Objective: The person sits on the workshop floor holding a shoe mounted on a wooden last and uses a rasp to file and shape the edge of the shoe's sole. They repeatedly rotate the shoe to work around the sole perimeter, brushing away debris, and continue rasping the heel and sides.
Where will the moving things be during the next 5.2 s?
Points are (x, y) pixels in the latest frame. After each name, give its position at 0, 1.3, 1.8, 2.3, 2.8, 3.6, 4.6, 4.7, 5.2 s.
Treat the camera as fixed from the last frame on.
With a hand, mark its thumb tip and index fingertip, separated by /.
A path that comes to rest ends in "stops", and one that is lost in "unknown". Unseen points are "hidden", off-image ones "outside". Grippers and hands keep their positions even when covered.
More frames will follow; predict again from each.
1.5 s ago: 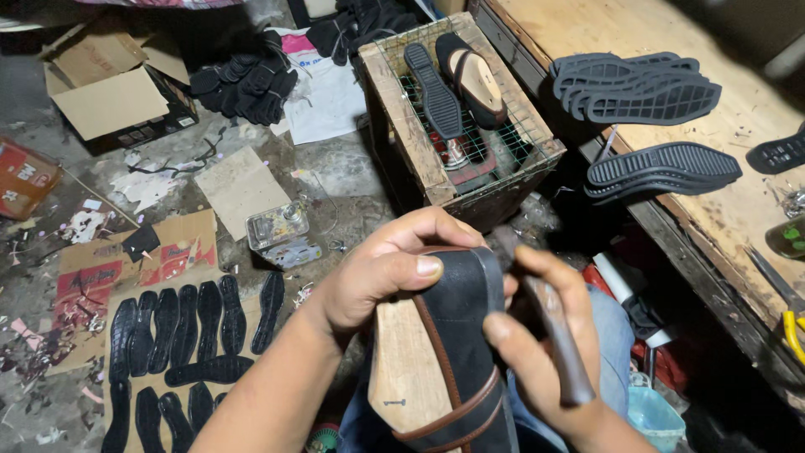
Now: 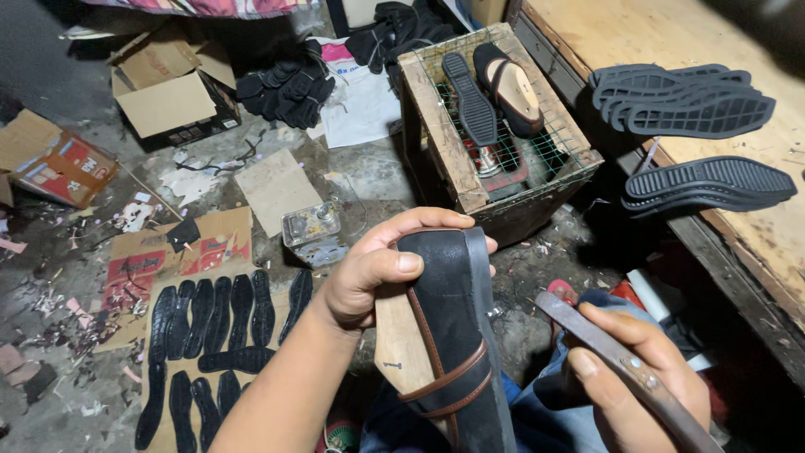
black shoe with brown strap on wooden last: (447, 346) (441, 343) (440, 344) (437, 345) (449, 350) (450, 353) (464, 349) (464, 346) (459, 349)
metal cobbler's hammer (rasp-like tool) with wooden handle: (635, 370) (539, 383) (541, 385) (542, 411) (549, 400) (548, 412) (529, 395) (533, 395) (534, 409)
left hand: (408, 264)/(467, 225) (454, 334)/(477, 290) (452, 346)/(477, 293) (445, 347)/(468, 293) (454, 366)/(478, 305) (450, 376)/(474, 315) (469, 376)/(487, 307) (470, 377)/(490, 308) (463, 371)/(484, 307)
right hand: (582, 363)/(589, 316) (504, 363)/(523, 325) (505, 371)/(524, 329) (506, 391)/(513, 348) (510, 379)/(526, 338) (513, 389)/(528, 353) (502, 375)/(527, 345) (505, 373)/(530, 343) (502, 384)/(526, 352)

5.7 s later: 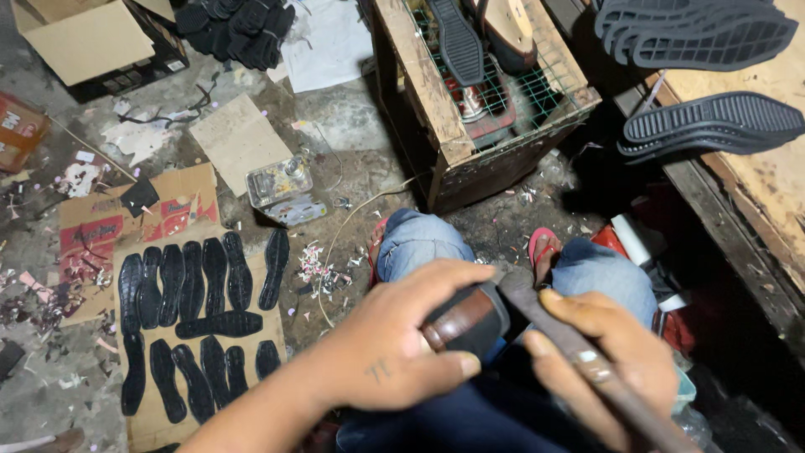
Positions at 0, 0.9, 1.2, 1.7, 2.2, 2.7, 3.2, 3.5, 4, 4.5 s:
black shoe with brown strap on wooden last: (463, 325) (463, 338) (465, 342) (443, 328) (439, 330) (432, 304) (433, 281) (476, 305) (495, 320) (499, 331)
metal cobbler's hammer (rasp-like tool) with wooden handle: (589, 361) (618, 368) (605, 395) (602, 356) (574, 385) (516, 258) (522, 247) (572, 215) (594, 247) (602, 265)
left hand: (464, 373)/(482, 275) (451, 370)/(497, 313) (456, 377)/(496, 324) (451, 318)/(490, 281) (452, 320)/(489, 280) (452, 258)/(471, 228) (416, 207)/(437, 182) (462, 195)/(486, 168) (493, 224)/(516, 191) (502, 241)/(523, 207)
right hand: (530, 348)/(547, 297) (553, 375)/(542, 334) (538, 384)/(535, 349) (544, 351)/(540, 310) (517, 346)/(524, 324) (482, 246)/(489, 211) (485, 245)/(488, 205) (524, 210)/(529, 169) (543, 269)/(550, 206) (549, 276)/(562, 222)

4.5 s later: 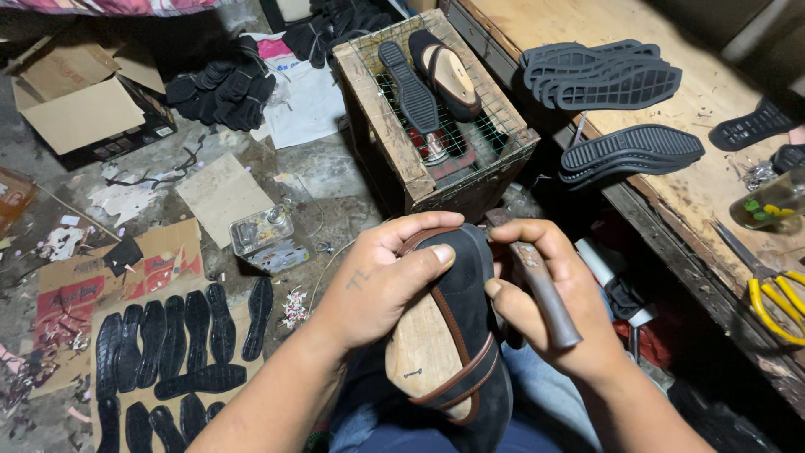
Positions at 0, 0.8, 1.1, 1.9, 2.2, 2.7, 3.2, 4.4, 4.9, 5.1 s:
black shoe with brown strap on wooden last: (450, 333) (459, 341) (452, 332) (431, 307) (417, 300) (414, 317) (411, 327) (389, 336) (409, 332) (409, 333)
metal cobbler's hammer (rasp-like tool) with wooden handle: (533, 271) (546, 274) (561, 282) (531, 321) (567, 343) (550, 365) (554, 350) (514, 412) (552, 421) (545, 420)
left hand: (444, 254)/(463, 227) (464, 269)/(477, 233) (446, 251)/(471, 222) (429, 301)/(433, 228) (426, 341)/(433, 268) (425, 357)/(445, 292) (424, 369)/(442, 303) (335, 318)/(401, 306) (378, 323)/(418, 306) (378, 322)/(415, 307)
right hand: (492, 284)/(498, 238) (503, 281)/(510, 241) (512, 284)/(517, 246) (485, 331)/(497, 273) (513, 349)/(512, 292) (492, 364)/(486, 321) (489, 363)/(479, 328) (466, 409)/(459, 364) (503, 407)/(507, 358) (495, 402)/(499, 355)

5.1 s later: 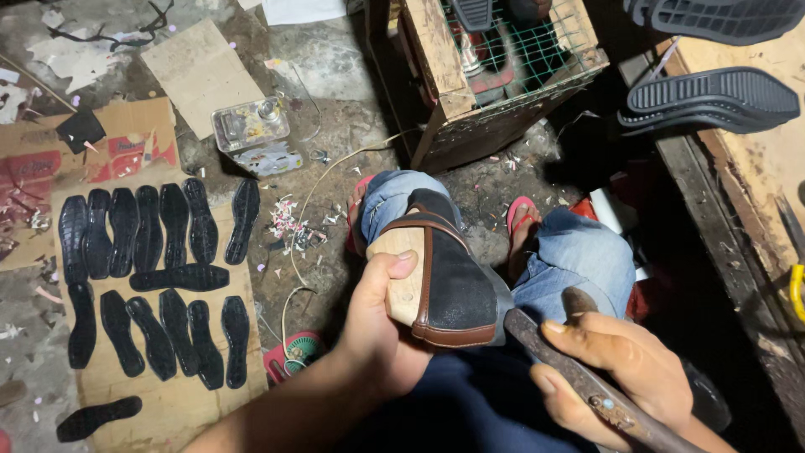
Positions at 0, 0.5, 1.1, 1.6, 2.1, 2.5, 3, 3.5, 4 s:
black shoe with brown strap on wooden last: (438, 274) (436, 277) (454, 255) (424, 214) (428, 196) (429, 193) (430, 187) (431, 191) (434, 193)
metal cobbler's hammer (rasp-like tool) with wooden handle: (601, 400) (553, 419) (617, 398) (543, 327) (506, 326) (524, 302) (514, 299) (515, 290) (517, 278)
left hand: (404, 258)/(446, 246) (419, 273)/(452, 263) (424, 245)/(454, 220) (404, 238)/(435, 214) (404, 229)/(435, 208) (410, 231)/(433, 206) (406, 234)/(429, 204) (403, 236)/(426, 209) (404, 240)/(426, 209)
right hand: (536, 367)/(557, 322) (512, 389)/(536, 376) (564, 366)/(577, 328) (492, 321)/(497, 289) (464, 302)/(479, 282) (474, 296)/(483, 272) (471, 292)/(480, 274) (472, 286)/(476, 267) (473, 273)/(486, 265)

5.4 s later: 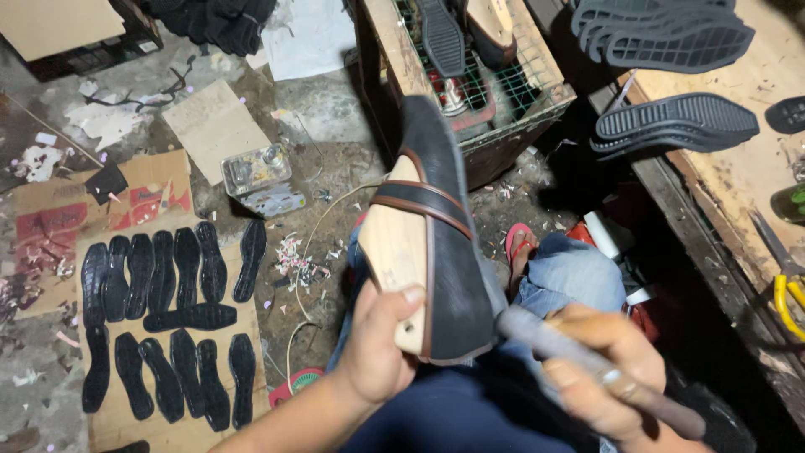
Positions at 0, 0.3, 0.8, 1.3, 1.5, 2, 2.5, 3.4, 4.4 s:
black shoe with brown strap on wooden last: (428, 239) (455, 234) (471, 314) (478, 323) (477, 324) (475, 320) (478, 325) (471, 326) (470, 324)
metal cobbler's hammer (rasp-like tool) with wooden handle: (601, 371) (631, 348) (622, 411) (609, 430) (595, 410) (590, 391) (621, 405) (618, 404) (573, 340)
left hand: (413, 292)/(435, 248) (464, 363)/(466, 249) (469, 234)/(432, 235) (477, 243)/(428, 240) (478, 244)/(431, 242) (479, 244)/(431, 242) (477, 246)/(430, 243) (456, 243)/(440, 250) (457, 246)/(438, 243)
right hand: (529, 369)/(540, 324) (560, 341)/(548, 281) (563, 394)/(589, 350) (555, 413)/(568, 386) (540, 391)/(548, 366) (533, 377)/(538, 352) (564, 400)/(583, 370) (568, 406)/(574, 378) (523, 347)/(528, 326)

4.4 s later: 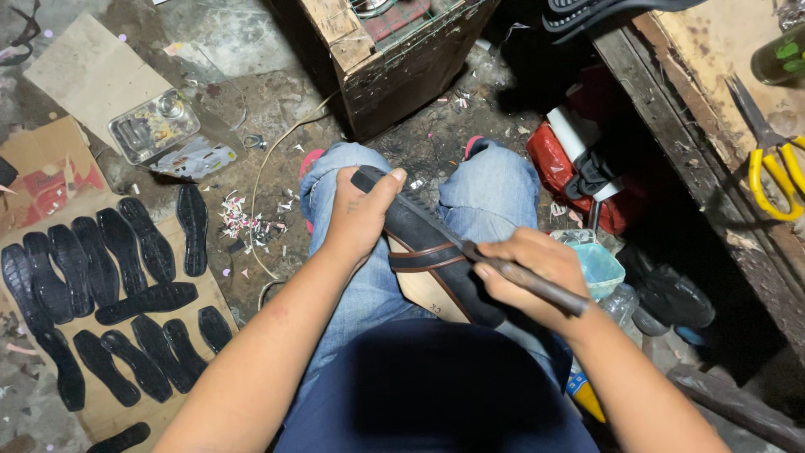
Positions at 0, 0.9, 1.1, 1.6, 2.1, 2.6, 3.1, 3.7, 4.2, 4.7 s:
black shoe with brown strap on wooden last: (428, 258) (398, 271) (404, 277) (399, 297) (397, 292) (417, 323) (398, 287) (385, 274) (372, 254) (345, 251)
metal cobbler's hammer (rasp-like tool) with wooden handle: (522, 277) (515, 303) (515, 303) (515, 303) (515, 303) (515, 303) (515, 303) (503, 283) (567, 287) (452, 225)
left hand: (399, 175)/(379, 175) (390, 113)/(354, 103) (410, 116)/(345, 91) (415, 140)/(326, 103) (404, 136)/(327, 102) (478, 182)/(329, 101) (397, 130)/(333, 90) (337, 135)/(329, 111) (299, 127)/(311, 96) (310, 150)/(304, 154)
right hand: (482, 275)/(484, 253) (505, 278)/(500, 263) (474, 294)/(469, 282) (470, 308)/(481, 303) (500, 307)/(498, 279) (481, 323)/(500, 301) (586, 341)/(608, 326) (499, 318)/(521, 281) (542, 311)/(536, 284) (426, 241)/(436, 251)

